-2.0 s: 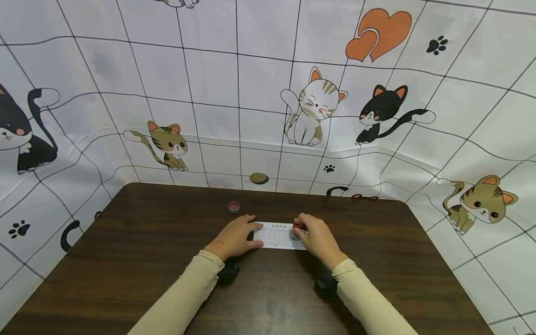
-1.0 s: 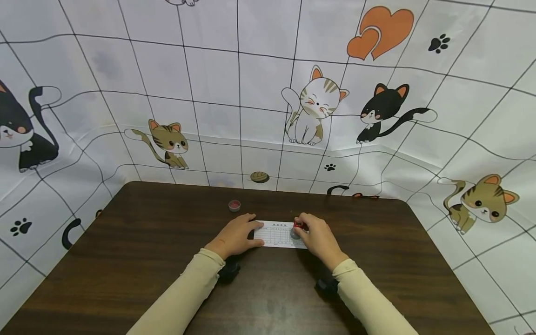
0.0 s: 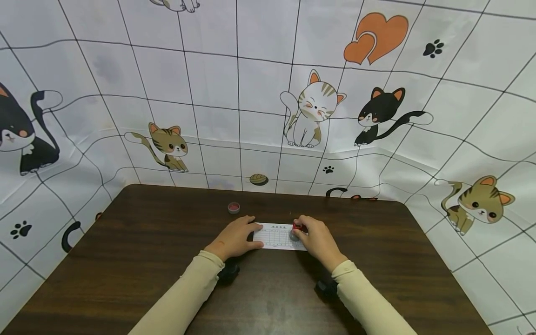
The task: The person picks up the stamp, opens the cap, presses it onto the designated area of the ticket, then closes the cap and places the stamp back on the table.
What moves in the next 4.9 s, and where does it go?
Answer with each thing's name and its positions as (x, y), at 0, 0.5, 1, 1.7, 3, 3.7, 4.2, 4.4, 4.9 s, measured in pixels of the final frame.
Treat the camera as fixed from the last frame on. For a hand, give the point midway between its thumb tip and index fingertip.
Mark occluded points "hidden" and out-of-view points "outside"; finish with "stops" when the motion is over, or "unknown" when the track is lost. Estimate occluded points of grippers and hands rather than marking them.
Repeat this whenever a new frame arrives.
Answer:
red and grey stamp: (296, 231) (296, 231) (296, 231) (296, 231) (303, 219) (316, 209) stops
right hand: (290, 230) (290, 231) (290, 231) (290, 230) (300, 213) (317, 206) stops

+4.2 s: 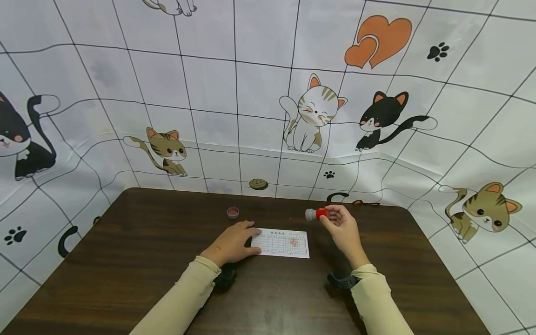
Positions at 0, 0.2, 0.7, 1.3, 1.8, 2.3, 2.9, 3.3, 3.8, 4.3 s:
left hand: (258, 241) (258, 240) (258, 240) (257, 234) (246, 208) (235, 209) (233, 210) (233, 214) stops

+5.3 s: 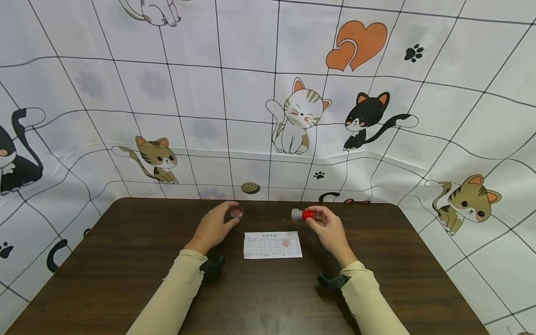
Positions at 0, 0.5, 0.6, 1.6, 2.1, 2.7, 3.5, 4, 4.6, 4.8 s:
red and grey stamp: (303, 215) (302, 215) (301, 214) (298, 214) (296, 214) (293, 216) (284, 219) (279, 221) stops
round grey stamp cap: (236, 212) (238, 213) (238, 212) (243, 210) (245, 211) (249, 212) (256, 218) (260, 221) stops
left hand: (236, 212) (237, 212) (238, 211) (242, 211) (245, 211) (251, 211) (257, 218) (259, 222) (262, 224) (263, 225)
right hand: (304, 214) (302, 215) (302, 214) (299, 214) (296, 214) (293, 215) (285, 219) (281, 221) stops

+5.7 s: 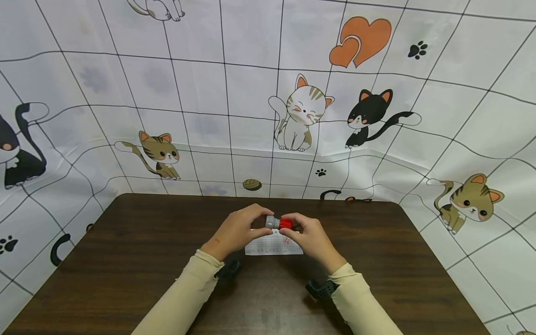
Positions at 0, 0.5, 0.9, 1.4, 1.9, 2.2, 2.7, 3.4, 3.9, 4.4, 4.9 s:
red and grey stamp: (281, 223) (282, 223) (282, 222) (282, 223) (282, 224) (282, 224) (280, 226) (282, 217) (284, 218) (301, 218) (311, 216)
round grey stamp cap: (270, 221) (271, 223) (270, 222) (270, 222) (270, 223) (270, 223) (268, 225) (270, 217) (272, 218) (289, 220) (300, 217)
left hand: (269, 223) (271, 224) (271, 224) (270, 224) (270, 225) (271, 225) (270, 227) (270, 219) (272, 219) (261, 231) (262, 242)
right hand: (278, 226) (277, 226) (278, 225) (277, 225) (276, 226) (277, 225) (276, 228) (282, 216) (286, 218) (302, 218) (311, 215)

